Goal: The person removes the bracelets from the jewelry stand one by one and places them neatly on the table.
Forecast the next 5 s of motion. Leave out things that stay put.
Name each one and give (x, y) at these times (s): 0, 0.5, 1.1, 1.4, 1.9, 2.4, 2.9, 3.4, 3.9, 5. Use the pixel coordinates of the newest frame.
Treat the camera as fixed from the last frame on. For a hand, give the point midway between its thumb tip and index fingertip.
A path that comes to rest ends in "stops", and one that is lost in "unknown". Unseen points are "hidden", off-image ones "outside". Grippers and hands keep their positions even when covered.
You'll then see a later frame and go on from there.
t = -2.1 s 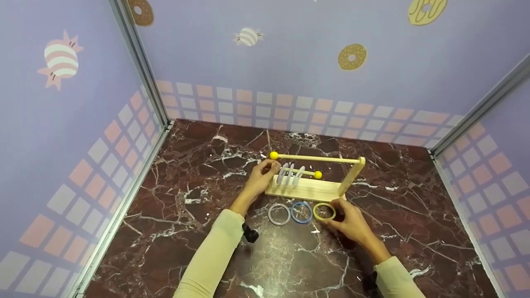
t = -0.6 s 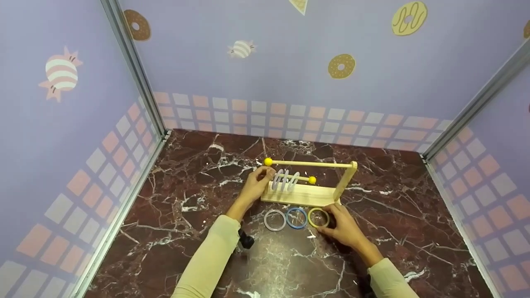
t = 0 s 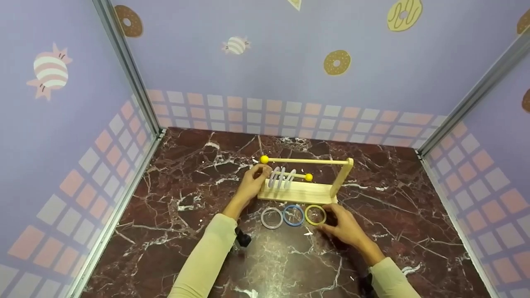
right hand: (317, 214) (317, 213) (318, 211) (318, 208) (315, 184) (290, 178) (278, 172) (277, 173) (280, 174) (284, 169)

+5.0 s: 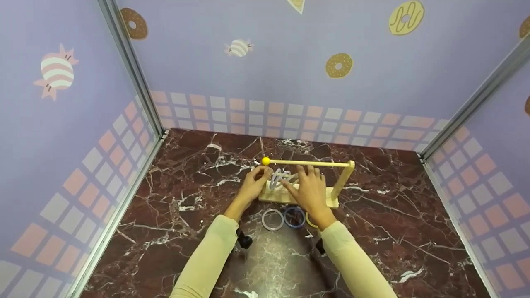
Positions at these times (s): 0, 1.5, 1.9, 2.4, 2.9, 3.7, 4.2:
white bracelet: (290, 179) (300, 179) (313, 184) (311, 202) (298, 216) (279, 232) (275, 242)
right hand: (286, 171) (296, 173) (307, 179) (308, 198) (296, 210) (277, 229) (273, 237)

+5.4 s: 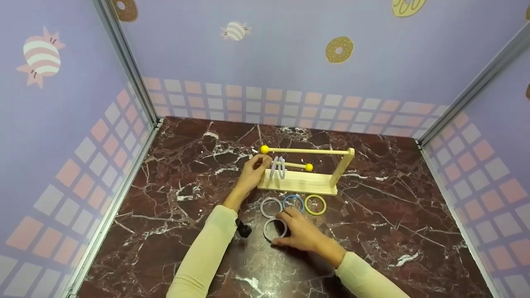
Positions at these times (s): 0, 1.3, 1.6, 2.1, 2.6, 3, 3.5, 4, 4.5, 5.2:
right hand: (271, 226) (270, 225) (276, 210) (290, 187) (287, 169) (276, 164) (274, 161) (275, 164) (275, 164) (281, 164)

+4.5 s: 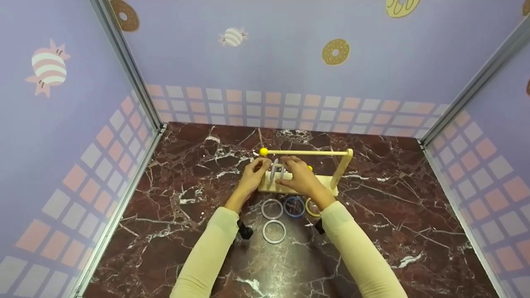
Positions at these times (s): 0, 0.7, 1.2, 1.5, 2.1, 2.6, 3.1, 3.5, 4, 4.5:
pale lavender bracelet: (283, 171) (288, 170) (314, 169) (317, 174) (308, 198) (297, 213) (294, 228) (290, 231) (291, 231) (300, 226)
right hand: (275, 166) (281, 166) (306, 165) (311, 168) (303, 193) (293, 209) (290, 222) (285, 225) (287, 226) (295, 220)

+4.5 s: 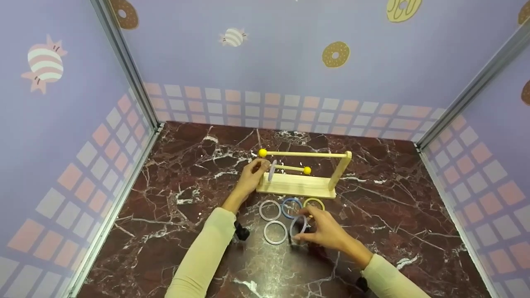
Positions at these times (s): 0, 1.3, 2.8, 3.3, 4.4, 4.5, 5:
right hand: (293, 222) (295, 226) (293, 225) (295, 223) (279, 169) (277, 169) (267, 167)

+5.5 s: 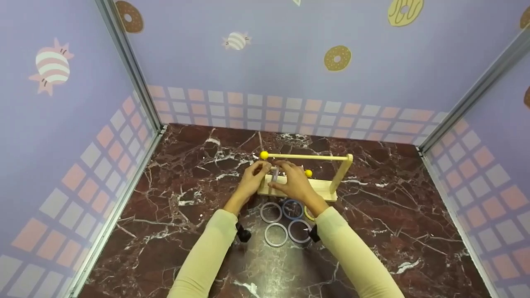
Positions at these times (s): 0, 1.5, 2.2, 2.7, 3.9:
translucent purple bracelet: (274, 175) (313, 178) (324, 206) (324, 223) (324, 230)
right hand: (269, 169) (308, 175) (322, 203) (321, 219) (317, 229)

